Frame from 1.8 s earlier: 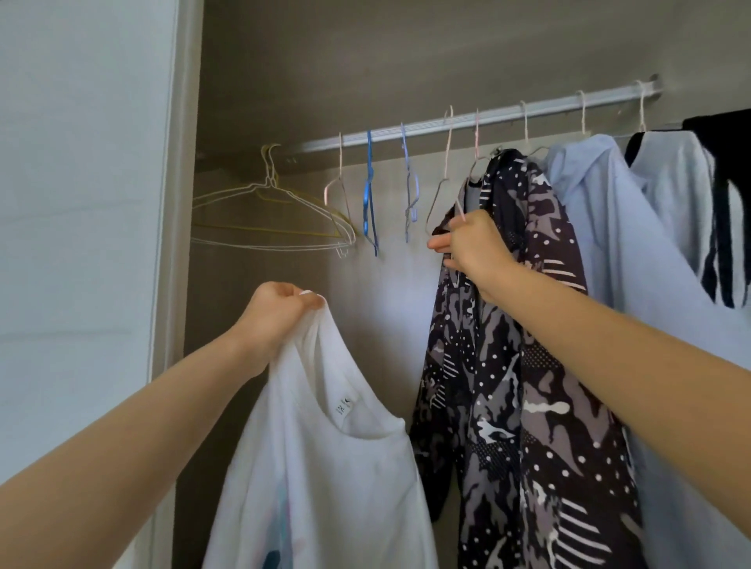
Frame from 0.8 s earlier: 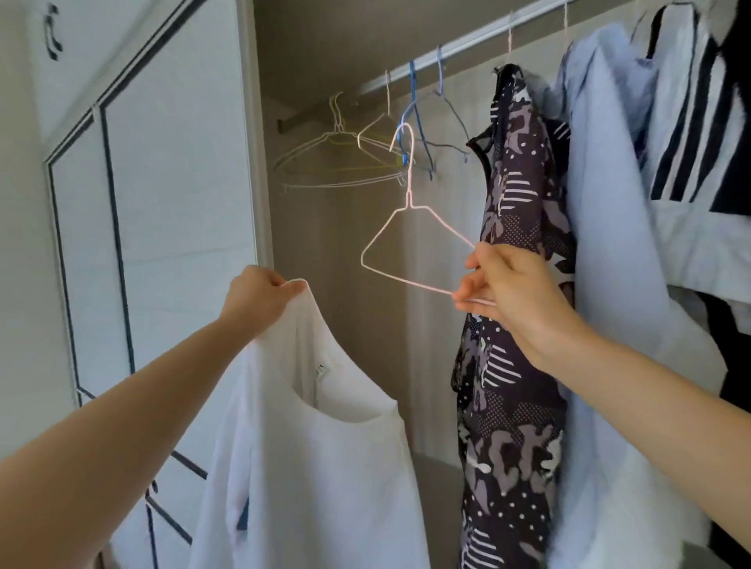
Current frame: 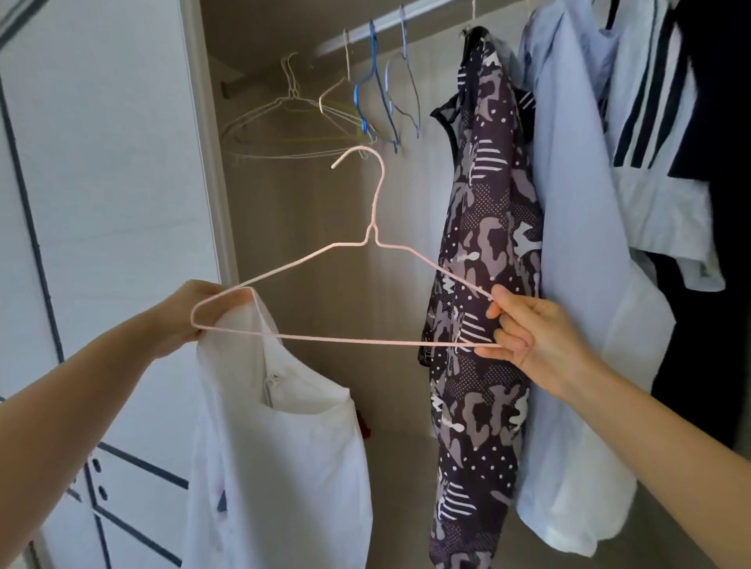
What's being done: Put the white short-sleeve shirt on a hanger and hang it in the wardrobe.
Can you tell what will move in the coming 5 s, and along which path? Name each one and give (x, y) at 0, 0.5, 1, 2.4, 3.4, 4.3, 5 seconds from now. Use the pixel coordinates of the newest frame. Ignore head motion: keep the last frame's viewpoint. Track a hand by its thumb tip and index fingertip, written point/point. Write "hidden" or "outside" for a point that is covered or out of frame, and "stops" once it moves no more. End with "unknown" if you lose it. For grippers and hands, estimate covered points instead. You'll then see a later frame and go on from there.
white printed T-shirt: (282, 469) (256, 477) (287, 447) (249, 422) (283, 409) (307, 390) (301, 347)
pink wire hanger: (370, 258) (297, 305) (296, 283) (236, 270) (254, 279) (270, 247) (237, 188)
left hand: (255, 292)/(244, 319) (278, 307)/(241, 321) (300, 274)/(307, 276) (227, 256)/(234, 261) (254, 280)/(266, 290) (225, 268)/(231, 286) (211, 227)/(217, 248)
right hand: (494, 291)/(486, 314) (428, 316)/(424, 344) (425, 319)/(417, 346) (375, 359)/(386, 376) (360, 284)/(370, 304) (388, 253)/(397, 275) (390, 226)/(394, 259)

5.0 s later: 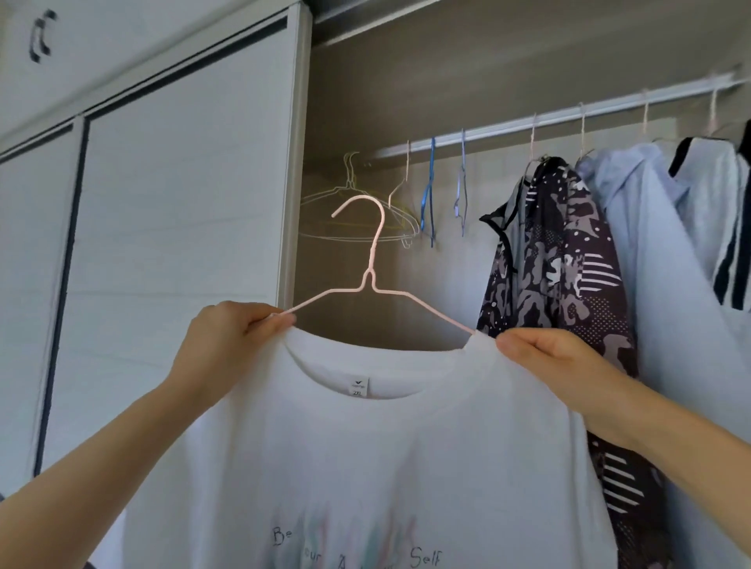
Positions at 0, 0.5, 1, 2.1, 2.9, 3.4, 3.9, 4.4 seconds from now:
white printed T-shirt: (375, 469) (501, 398) (606, 349) (469, 331) (486, 321) (484, 341) (475, 368) (475, 368)
pink wire hanger: (370, 293) (479, 219) (561, 165) (483, 145) (481, 183) (476, 195) (477, 186) hidden
left hand: (287, 311)/(289, 335) (388, 259)/(357, 298) (507, 261)/(508, 253) (467, 262)/(468, 257) (484, 276)/(482, 275) (478, 297)/(471, 293) (430, 332)/(438, 315) (275, 480)/(285, 454)
right hand: (494, 341)/(493, 376) (652, 264)/(616, 281) (684, 146)/(666, 177) (502, 156)/(507, 150) (508, 193)/(507, 195) (483, 220)/(494, 186) (465, 306)/(466, 279) (333, 460)/(331, 428)

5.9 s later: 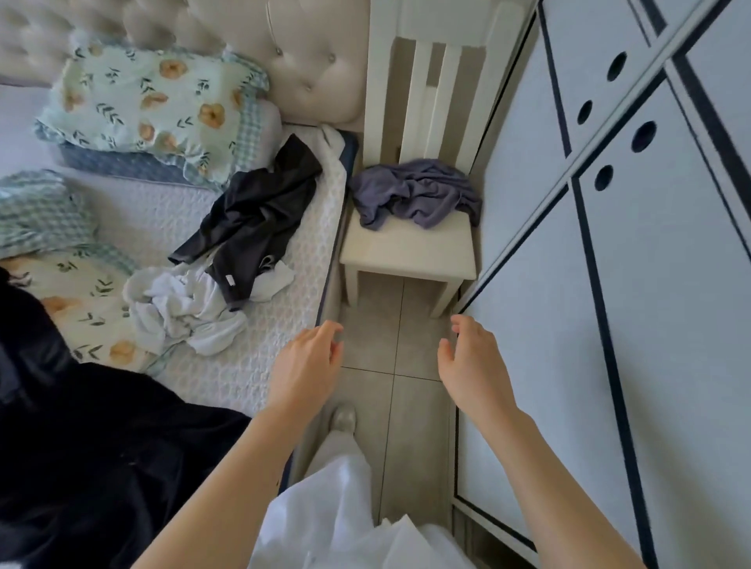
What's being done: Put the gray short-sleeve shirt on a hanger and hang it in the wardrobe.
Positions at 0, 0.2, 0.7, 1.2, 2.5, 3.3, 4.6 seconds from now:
gray short-sleeve shirt: (413, 194) (413, 194) (413, 194) (413, 194) (414, 192) (421, 149) (424, 14)
left hand: (339, 338)/(341, 328) (329, 272)/(332, 267) (344, 192)/(344, 191) (378, 167)/(375, 166) (386, 204)/(386, 209) (392, 144)/(392, 153) (433, 5)/outside
right hand: (446, 334)/(454, 310) (431, 286)/(440, 268) (440, 216)/(444, 208) (448, 177)/(448, 172) (427, 225)/(425, 209) (404, 173)/(415, 160) outside

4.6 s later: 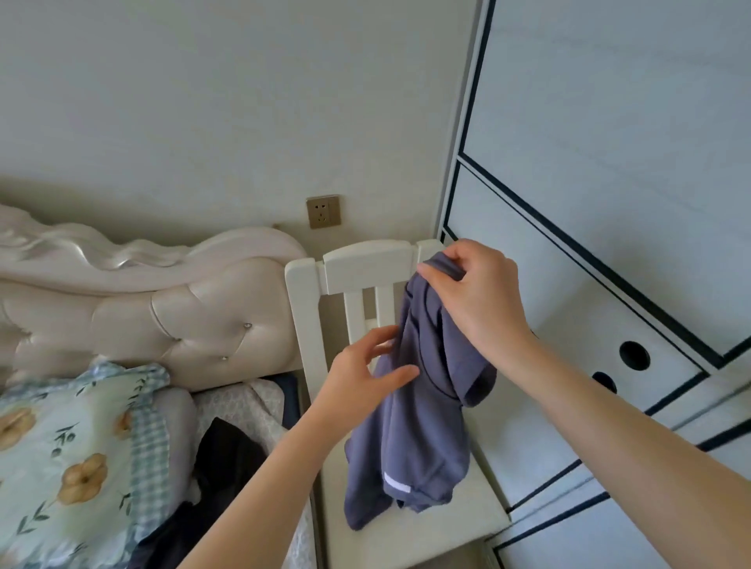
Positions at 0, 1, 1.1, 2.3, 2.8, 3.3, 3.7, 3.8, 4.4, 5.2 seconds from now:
gray short-sleeve shirt: (420, 405) (485, 459) (522, 496) hidden hidden hidden hidden hidden hidden hidden
left hand: (415, 368)/(400, 326) (508, 347)/(521, 359) (570, 374)/(577, 387) unknown
right hand: (423, 262)/(441, 277) (583, 351)/(581, 342) (620, 379)/(604, 364) unknown

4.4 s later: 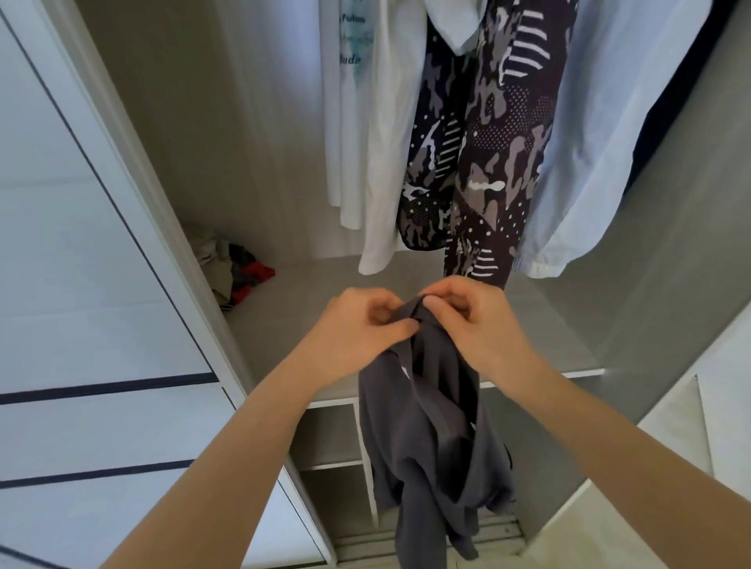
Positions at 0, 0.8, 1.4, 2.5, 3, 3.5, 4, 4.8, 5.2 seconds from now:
gray short-sleeve shirt: (428, 434) (362, 377) (404, 367) (408, 324) (379, 263) (387, 170) (375, 98) outside outside
left hand: (411, 325)/(409, 325) (302, 220)/(297, 238) (425, 289)/(427, 254) (373, 181)/(380, 169) (271, 13)/(269, 30) (306, 24)/(244, 2) outside outside outside
right hand: (424, 300)/(415, 300) (473, 292)/(453, 287) (415, 233)/(398, 207) (380, 166)/(392, 154) (402, 216)/(395, 189) outside outside outside outside

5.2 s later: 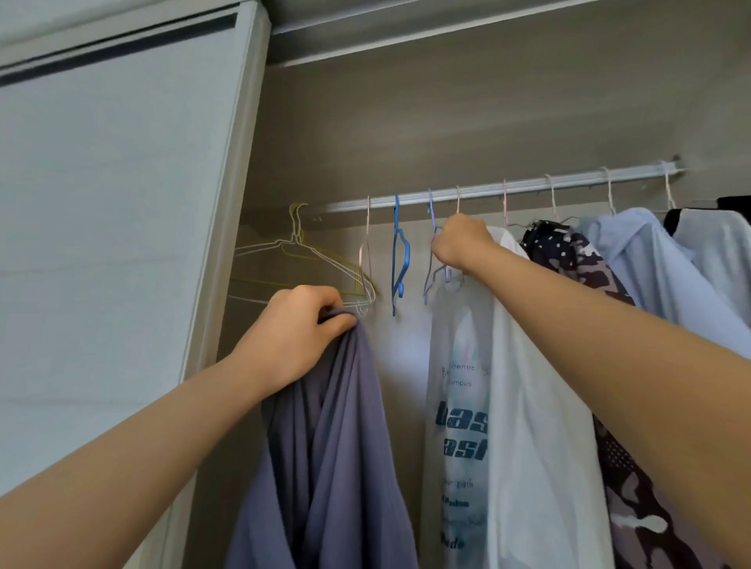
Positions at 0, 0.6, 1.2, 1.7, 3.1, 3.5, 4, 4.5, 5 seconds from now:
gray short-sleeve shirt: (323, 463) (327, 461) (318, 515) outside outside outside outside outside outside
lavender hanger: (437, 252) (430, 237) (458, 237) (529, 318) outside (525, 519) (441, 438) (463, 450) (515, 488)
left hand: (352, 311)/(343, 324) (352, 311)/(342, 326) (344, 318)/(337, 333) (346, 370)/(332, 384) (409, 463)/(401, 486) (462, 438)/(417, 484) (418, 404)/(403, 463) (441, 423)/(441, 453) (460, 445)/(462, 475)
right hand: (444, 242)/(449, 245) (449, 234)/(437, 233) (473, 254)/(463, 263) (590, 334)/(584, 358) outside outside outside outside outside

